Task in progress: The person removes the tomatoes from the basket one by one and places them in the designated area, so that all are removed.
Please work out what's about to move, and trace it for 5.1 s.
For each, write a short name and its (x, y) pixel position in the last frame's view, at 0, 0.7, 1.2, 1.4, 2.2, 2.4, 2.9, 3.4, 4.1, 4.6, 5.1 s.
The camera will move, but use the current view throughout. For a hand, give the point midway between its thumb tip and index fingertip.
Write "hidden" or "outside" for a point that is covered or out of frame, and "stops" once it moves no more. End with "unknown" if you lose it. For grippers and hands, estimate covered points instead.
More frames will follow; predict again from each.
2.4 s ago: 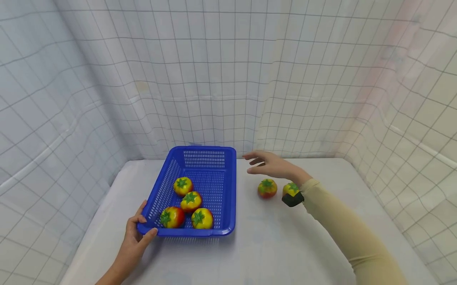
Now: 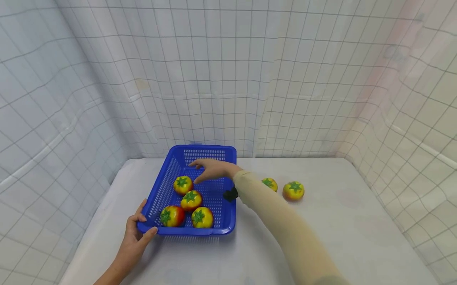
yellow-red tomato: (183, 185) (183, 185) (183, 185) (183, 185) (182, 184) (182, 183) (184, 181) (188, 171) (205, 169) (219, 166) (236, 163)
right hand: (184, 175) (183, 178) (178, 182) (176, 183) (175, 184) (175, 185) (177, 181) (182, 171) (199, 169) (212, 165) (230, 163)

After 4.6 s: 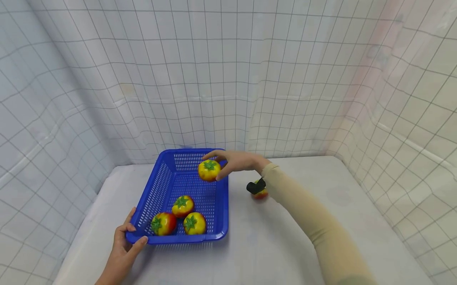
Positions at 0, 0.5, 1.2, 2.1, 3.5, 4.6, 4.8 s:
yellow-red tomato: (209, 170) (227, 166) (242, 168) (266, 170) (301, 174) (311, 182) (312, 184)
right hand: (203, 169) (221, 167) (235, 168) (260, 170) (294, 174) (305, 182) (306, 183)

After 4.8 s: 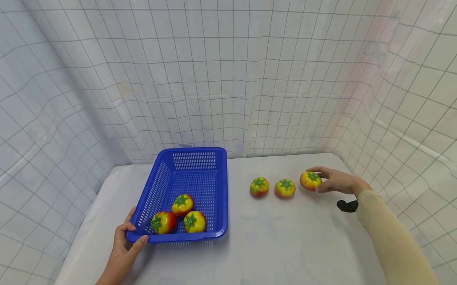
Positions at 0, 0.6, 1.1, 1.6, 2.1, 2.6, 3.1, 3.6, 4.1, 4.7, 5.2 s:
right hand: (305, 181) (305, 185) (305, 186) (305, 185) (305, 186) (308, 185) (315, 180) (309, 167) (287, 167) (264, 167) (244, 165)

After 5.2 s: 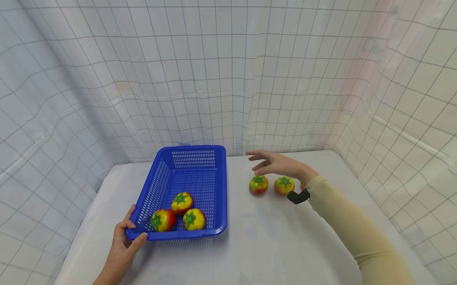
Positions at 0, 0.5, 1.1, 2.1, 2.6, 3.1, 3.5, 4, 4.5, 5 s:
right hand: (243, 163) (227, 163) (205, 168) (179, 182) (176, 187) (173, 192) (176, 195) (177, 198) stops

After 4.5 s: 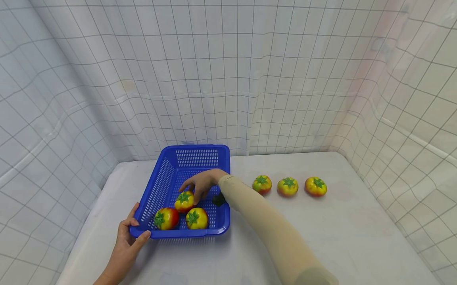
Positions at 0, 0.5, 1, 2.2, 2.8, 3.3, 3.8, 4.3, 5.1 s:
yellow-red tomato: (185, 202) (185, 202) (185, 202) (185, 202) (186, 199) (187, 193) (191, 187) (200, 180) (221, 173)
right hand: (180, 199) (179, 200) (179, 200) (179, 201) (180, 197) (182, 191) (186, 185) (195, 178) (216, 172)

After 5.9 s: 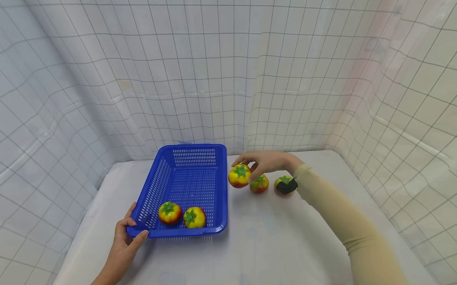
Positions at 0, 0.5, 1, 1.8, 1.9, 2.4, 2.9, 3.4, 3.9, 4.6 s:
yellow-red tomato: (239, 176) (248, 182) (253, 188) (258, 201) (258, 202) (261, 207) stops
right hand: (234, 174) (242, 181) (248, 187) (253, 199) (253, 200) (256, 205) stops

